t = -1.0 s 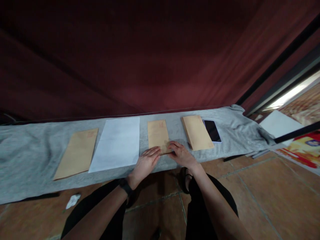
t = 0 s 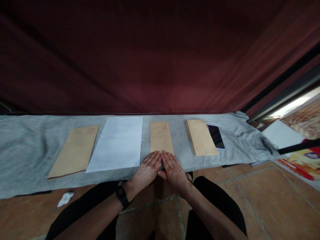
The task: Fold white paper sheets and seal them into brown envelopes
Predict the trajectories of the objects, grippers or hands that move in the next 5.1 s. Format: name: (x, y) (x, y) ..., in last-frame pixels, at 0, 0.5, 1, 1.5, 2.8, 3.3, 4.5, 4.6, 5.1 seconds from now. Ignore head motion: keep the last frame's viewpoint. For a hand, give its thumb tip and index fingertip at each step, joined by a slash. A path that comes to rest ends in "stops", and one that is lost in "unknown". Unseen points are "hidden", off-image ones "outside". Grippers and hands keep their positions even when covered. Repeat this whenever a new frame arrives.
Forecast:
small brown envelope: (162, 139) (162, 139) (162, 140) (163, 139) (161, 138) (171, 134) (164, 140) stops
left hand: (156, 166)/(163, 158) (161, 153)/(163, 145) (169, 136)/(172, 130) (163, 164)/(170, 157) (159, 153)/(148, 138) (161, 146)/(156, 138) (165, 133)/(166, 125) (167, 130)/(168, 124) (171, 146)/(174, 138)
right hand: (159, 172)/(161, 156) (165, 171)/(167, 155) (170, 168)/(167, 155) (172, 163)/(167, 156) (160, 160)/(167, 148) (175, 145)/(169, 150) unknown

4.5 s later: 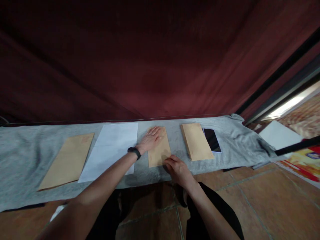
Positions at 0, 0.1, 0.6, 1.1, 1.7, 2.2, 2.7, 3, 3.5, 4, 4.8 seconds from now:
left hand: (160, 138)/(161, 131) (162, 136)/(163, 129) (167, 151)/(170, 143) (168, 176)/(174, 164) (168, 185)/(170, 171) (164, 185)/(170, 168) (165, 190)/(170, 169) (165, 191)/(167, 174) (162, 188)/(171, 170) (165, 183)/(168, 166) (158, 177)/(161, 168)

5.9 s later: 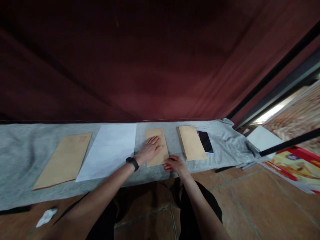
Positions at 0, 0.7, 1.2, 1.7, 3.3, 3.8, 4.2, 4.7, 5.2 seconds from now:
small brown envelope: (157, 147) (156, 145) (157, 144) (159, 144) (186, 135) (192, 140) stops
left hand: (161, 147)/(161, 140) (166, 160)/(168, 151) (146, 151)/(145, 145) (151, 155)/(150, 155) (185, 153)/(181, 152) (191, 157)/(187, 154) (190, 156)/(186, 151) (190, 159)/(190, 150) (190, 159)/(189, 151)
right hand: (163, 159)/(166, 161) (166, 159)/(165, 160) (166, 157)/(168, 158) (167, 158)/(169, 157) (201, 150)/(199, 150) unknown

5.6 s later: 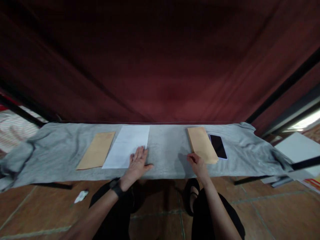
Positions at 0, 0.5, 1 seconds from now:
white paper sheet: (129, 146) (128, 145) (156, 150)
left hand: (149, 164)/(147, 151) (131, 164)/(139, 157) (163, 169)/(171, 162)
right hand: (189, 158)/(187, 158) (179, 159)/(176, 159) (180, 156)/(179, 154)

